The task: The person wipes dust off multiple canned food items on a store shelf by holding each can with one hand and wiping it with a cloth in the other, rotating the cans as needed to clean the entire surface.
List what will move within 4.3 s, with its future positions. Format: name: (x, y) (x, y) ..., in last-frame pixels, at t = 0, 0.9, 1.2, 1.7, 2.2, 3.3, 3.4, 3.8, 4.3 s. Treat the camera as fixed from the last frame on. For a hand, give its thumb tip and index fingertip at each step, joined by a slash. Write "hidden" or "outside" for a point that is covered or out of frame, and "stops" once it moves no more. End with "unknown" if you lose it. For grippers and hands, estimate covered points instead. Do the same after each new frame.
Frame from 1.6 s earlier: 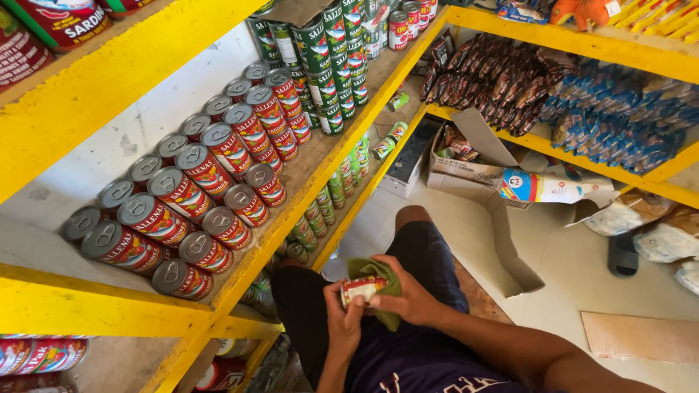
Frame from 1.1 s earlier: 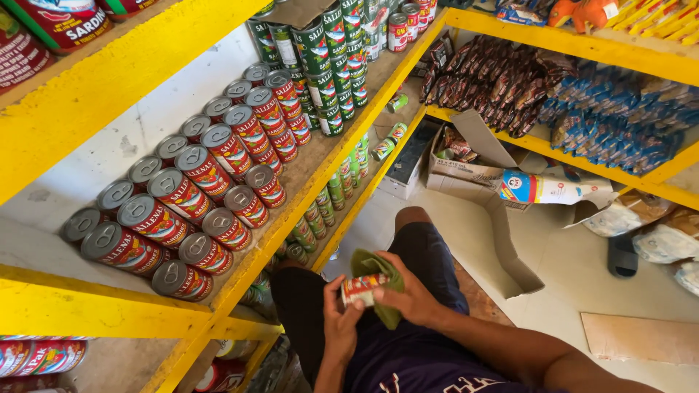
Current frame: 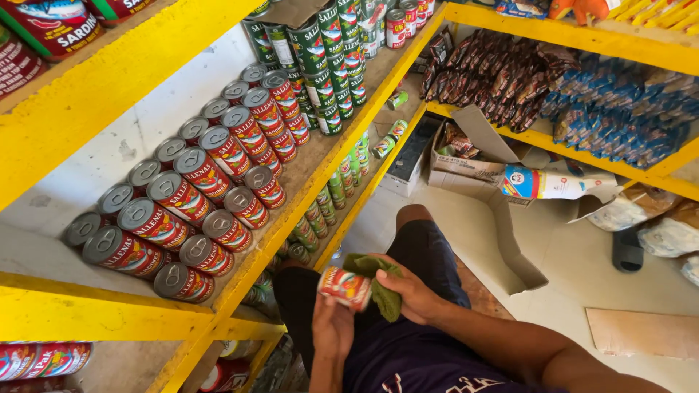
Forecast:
red sardine can: (345, 288) (372, 307) (347, 271) (352, 272) (377, 285) (325, 280) (338, 282) (333, 285) (342, 283)
olive green cloth: (378, 282) (379, 277) (373, 265) (370, 262) (377, 251) (351, 304) (358, 291) (357, 306) (362, 286)
left hand: (330, 296)/(334, 273) (355, 292)/(378, 279) (327, 270)/(344, 249) (351, 280)/(343, 254) (366, 284)/(369, 258) (311, 283)/(326, 262) (325, 284)/(335, 266) (308, 281)/(324, 261) (315, 278)/(335, 258)
right hand: (381, 271)/(363, 259) (381, 301)/(365, 258) (367, 298)/(365, 243) (367, 296)/(374, 221) (391, 247)/(371, 213) (366, 335)/(351, 282) (363, 302)/(356, 253) (367, 325)/(359, 271) (362, 280)/(355, 239)

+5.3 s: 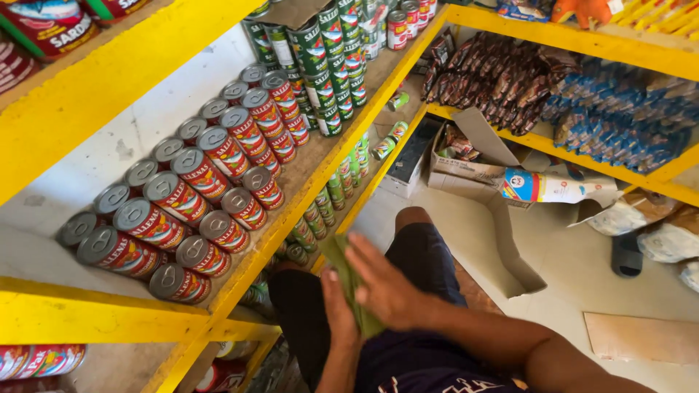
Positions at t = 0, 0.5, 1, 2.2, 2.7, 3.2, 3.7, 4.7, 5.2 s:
red sardine can: hidden hidden (320, 253) (320, 255) (328, 268) (358, 284) (336, 260) (314, 257) (349, 272)
olive green cloth: (353, 286) (340, 282) (342, 283) (331, 275) (351, 275) (342, 249) (343, 242) (337, 272) (345, 235)
left hand: (332, 274)/(340, 258) (321, 261)/(324, 238) (319, 256)/(310, 230) (330, 259)/(305, 237) (316, 266)/(299, 244) (338, 273)/(333, 252) (340, 257)/(326, 236) (311, 260)/(293, 240) (324, 264)/(336, 245)
right hand: (358, 295)/(351, 250) (353, 309)/(348, 260) (353, 314)/(346, 264) (344, 327)/(332, 280) (356, 278)/(346, 236) (364, 223)/(334, 216) (349, 243)/(349, 200) (354, 300)/(344, 251) (361, 243)/(359, 219)

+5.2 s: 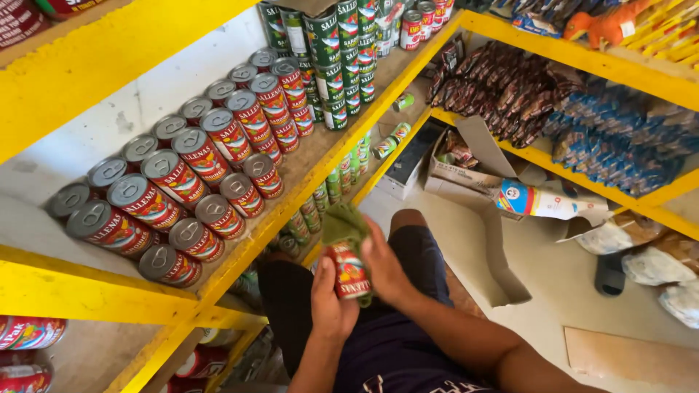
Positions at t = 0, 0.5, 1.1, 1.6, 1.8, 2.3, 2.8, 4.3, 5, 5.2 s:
red sardine can: (348, 271) (350, 279) (337, 267) (326, 257) (323, 258) hidden hidden (348, 261) (319, 260) (323, 266)
olive green cloth: (347, 234) (338, 242) (340, 246) (341, 245) (345, 242) (330, 237) (338, 247) (350, 242) (336, 266) (338, 262)
left hand: (324, 261)/(337, 242) (324, 266)/(327, 249) (331, 255)/(333, 229) (338, 248)/(321, 230) (333, 248)/(317, 236) (317, 250)/(325, 231) (323, 251)/(344, 233) (348, 261)/(328, 241) (308, 251)/(304, 236) (312, 256)/(309, 234)
right hand: (363, 243)/(363, 218) (357, 250)/(352, 212) (349, 270)/(347, 215) (350, 246)/(349, 215) (361, 227)/(349, 216) (337, 275)/(334, 238) (334, 288)/(327, 241) (369, 229)/(350, 216) (340, 282)/(344, 236) (340, 267)/(343, 226)

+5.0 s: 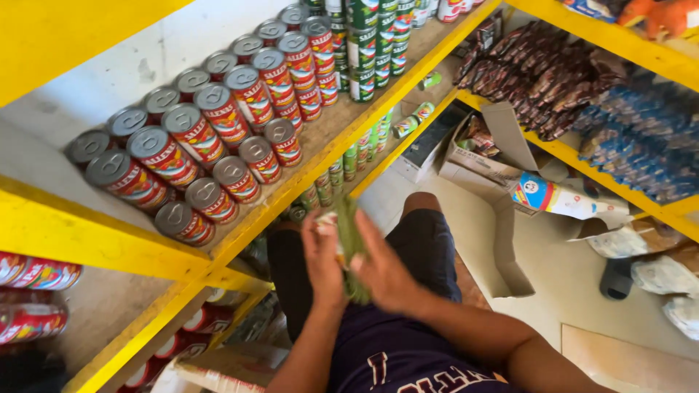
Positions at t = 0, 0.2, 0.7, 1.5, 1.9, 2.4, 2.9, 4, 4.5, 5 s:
red sardine can: (333, 237) (336, 244) (340, 237) (350, 260) (353, 251) (329, 220) (353, 222) (307, 232) (302, 271) (323, 257)
olive green cloth: (351, 246) (353, 242) (359, 245) (361, 235) (372, 210) (344, 238) (364, 231) (299, 268) (299, 252) (324, 235)
left hand: (323, 227)/(320, 211) (327, 233)/(325, 210) (326, 225)/(331, 215) (341, 245)/(354, 233) (332, 242)/(360, 232) (316, 220)/(339, 206) (352, 219)/(337, 203) (292, 229)/(290, 211) (286, 264)/(285, 240) (303, 239)/(309, 214)
right hand: (354, 262)/(362, 215) (355, 247)/(361, 205) (357, 264)/(370, 221) (367, 254)/(373, 209) (391, 191)/(368, 195) (355, 278)/(354, 231) (371, 240)/(368, 204) (310, 297)/(308, 244) (307, 247)/(298, 220) (332, 241)/(326, 200)

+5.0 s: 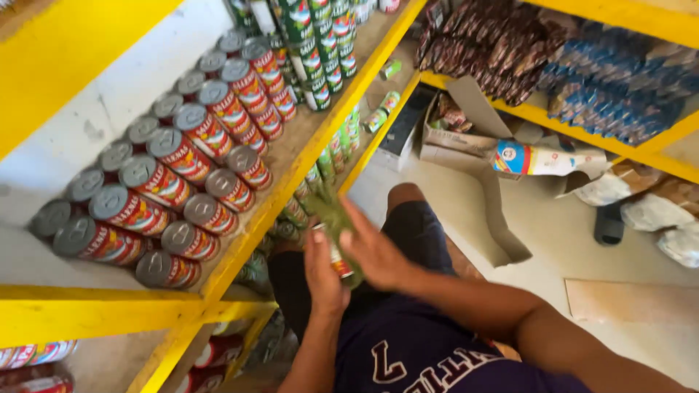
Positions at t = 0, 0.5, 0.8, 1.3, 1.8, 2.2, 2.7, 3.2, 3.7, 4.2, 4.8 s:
red sardine can: (334, 252) (352, 256) (353, 260) (354, 268) (341, 261) (355, 276) (367, 264) (374, 262) (381, 268) (375, 243) (378, 261)
olive green cloth: (337, 230) (366, 245) (362, 262) (368, 259) (357, 271) (368, 253) (374, 237) (383, 234) (387, 236) (390, 209) (383, 224)
left hand: (317, 232)/(325, 210) (341, 238)/(350, 223) (332, 235)/(355, 225) (349, 252)/(358, 235) (339, 254)/(348, 237) (349, 264)/(354, 243) (360, 256)/(364, 236) (368, 249)/(373, 231) (378, 253)/(384, 247) (378, 233)/(365, 204) (372, 253)/(361, 224)
right hand: (345, 236)/(343, 198) (372, 268)/(380, 228) (375, 289)/(376, 239) (376, 268)/(381, 232) (364, 283)/(372, 243) (372, 255)/(377, 225) (386, 241)/(384, 212) (394, 237)/(394, 206) (396, 246)/(401, 210) (401, 231)/(418, 182) (397, 234)/(399, 198)

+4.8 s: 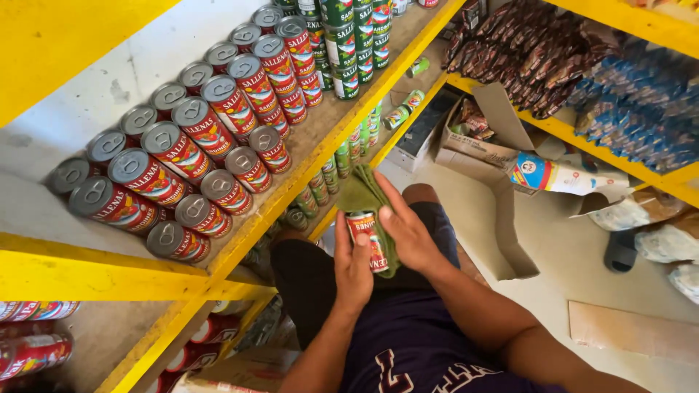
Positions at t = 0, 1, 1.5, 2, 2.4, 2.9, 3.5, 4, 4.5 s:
red sardine can: (368, 241) (348, 229) (338, 223) (329, 220) (366, 253) (357, 263) (364, 252) (361, 254) (344, 252)
olive green cloth: (366, 204) (343, 223) (352, 238) (345, 235) (358, 222) (355, 235) (365, 224) (366, 228) (360, 244)
left hand: (361, 235)/(345, 207) (346, 227)/(319, 199) (336, 224)/(319, 199) (329, 225)/(317, 202) (348, 234)/(350, 212) (341, 236)/(357, 227) (350, 237)/(352, 218) (350, 242)/(349, 221) (331, 238)/(332, 220)
right hand: (382, 212)/(377, 175) (356, 256)/(355, 213) (358, 257)/(368, 209) (359, 258)/(361, 211) (365, 220)/(363, 188) (364, 240)/(356, 206) (375, 213)/(364, 190) (374, 215)/(357, 199) (367, 247)/(366, 212)

